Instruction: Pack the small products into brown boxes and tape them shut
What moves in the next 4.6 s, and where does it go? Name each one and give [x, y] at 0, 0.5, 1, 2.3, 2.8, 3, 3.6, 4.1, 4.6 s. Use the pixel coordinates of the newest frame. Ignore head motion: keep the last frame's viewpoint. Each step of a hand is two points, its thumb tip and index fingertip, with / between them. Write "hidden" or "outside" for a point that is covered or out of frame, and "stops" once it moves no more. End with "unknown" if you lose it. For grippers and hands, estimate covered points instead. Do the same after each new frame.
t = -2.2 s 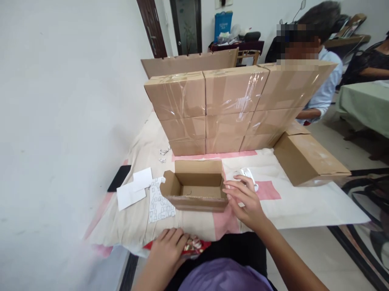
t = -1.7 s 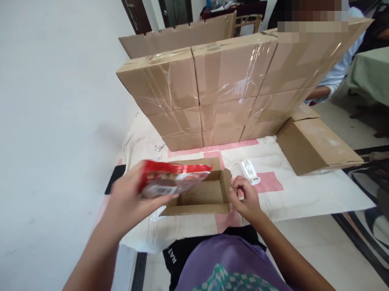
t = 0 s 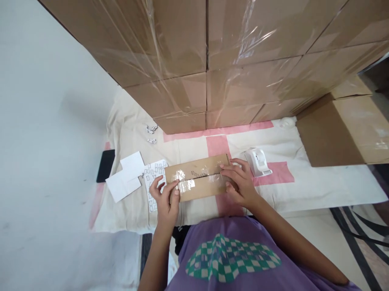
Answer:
left hand: [176, 190]/[179, 183] [179, 193]/[176, 184] [273, 203]/[277, 182] [271, 173]/[261, 149] [269, 171]/[263, 150] [270, 172]/[263, 150] [269, 172]/[263, 150] [269, 172]/[264, 151] [266, 171]/[261, 150]
right hand: [228, 183]/[220, 175] [273, 165]/[267, 165] [269, 161]/[265, 166] [267, 165]/[265, 166] [269, 172]/[266, 174] [270, 175]/[268, 177] [268, 177]/[266, 179] [266, 175]/[265, 179] [266, 173]/[265, 179]

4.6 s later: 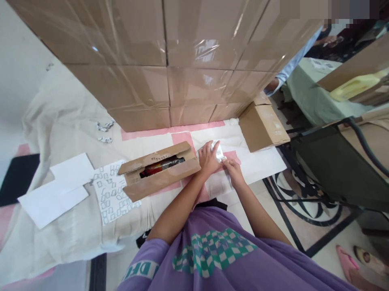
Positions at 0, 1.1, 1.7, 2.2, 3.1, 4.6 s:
strip of clear tape: [224, 162] [224, 161] [222, 162] [228, 165] [180, 179] [146, 171]
left hand: [223, 158]/[218, 142] [222, 159]/[217, 143] [222, 158]/[218, 143] [222, 166]/[223, 159] [157, 198]/[161, 199] [114, 168]/[110, 169]
right hand: [222, 159]/[222, 165] [222, 159]/[222, 166] [222, 161]/[222, 165] [231, 166]/[230, 164] [199, 165]/[201, 142] [176, 169]/[171, 146]

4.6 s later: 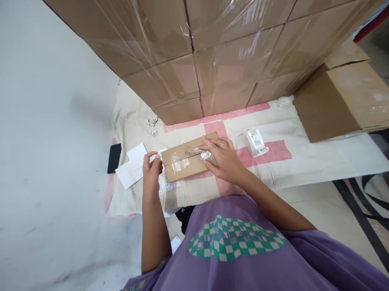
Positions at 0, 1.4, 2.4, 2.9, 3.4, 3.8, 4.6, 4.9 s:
brown cardboard box with handwriting: [191, 158] [195, 162] [195, 162] [195, 155] [195, 150] [196, 149] stops
small white label sticker: hidden hidden [181, 193] [245, 149] [226, 148] [226, 147] [228, 145] [228, 143]
left hand: [159, 156]/[157, 157] [166, 196]/[166, 196] [181, 199]/[178, 193] [176, 171]/[173, 163] [179, 164]/[177, 166] [182, 164]/[179, 165] [184, 164]/[179, 161] [184, 164]/[179, 160]
right hand: [206, 160]/[200, 138] [179, 194]/[177, 195] [184, 197]/[184, 199] [246, 153]/[245, 158] [229, 149]/[229, 152] [226, 148]/[230, 153] [227, 144]/[232, 149] [229, 143]/[234, 148]

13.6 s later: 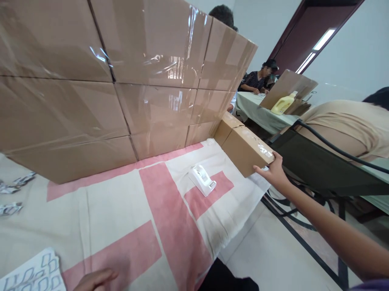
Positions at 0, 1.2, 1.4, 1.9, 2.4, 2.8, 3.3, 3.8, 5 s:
brown cardboard box with handwriting: [244, 147] [244, 137] stops
green canister: hidden outside outside outside outside hidden hidden hidden [145, 233]
plain brown cardboard box: hidden outside outside [7, 105] outside hidden [149, 243] hidden outside
right hand: [254, 167]/[273, 152] [174, 169]/[162, 151] [9, 213]/outside outside outside unknown

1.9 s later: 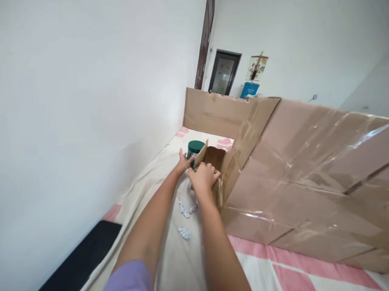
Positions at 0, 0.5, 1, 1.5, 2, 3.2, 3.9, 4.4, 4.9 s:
green canister: [195, 152] [175, 156] hidden hidden hidden hidden hidden hidden hidden
left hand: [196, 157]/[184, 146] [173, 154]/[163, 151] unknown
right hand: [192, 166]/[198, 163] [183, 169]/[182, 168] unknown

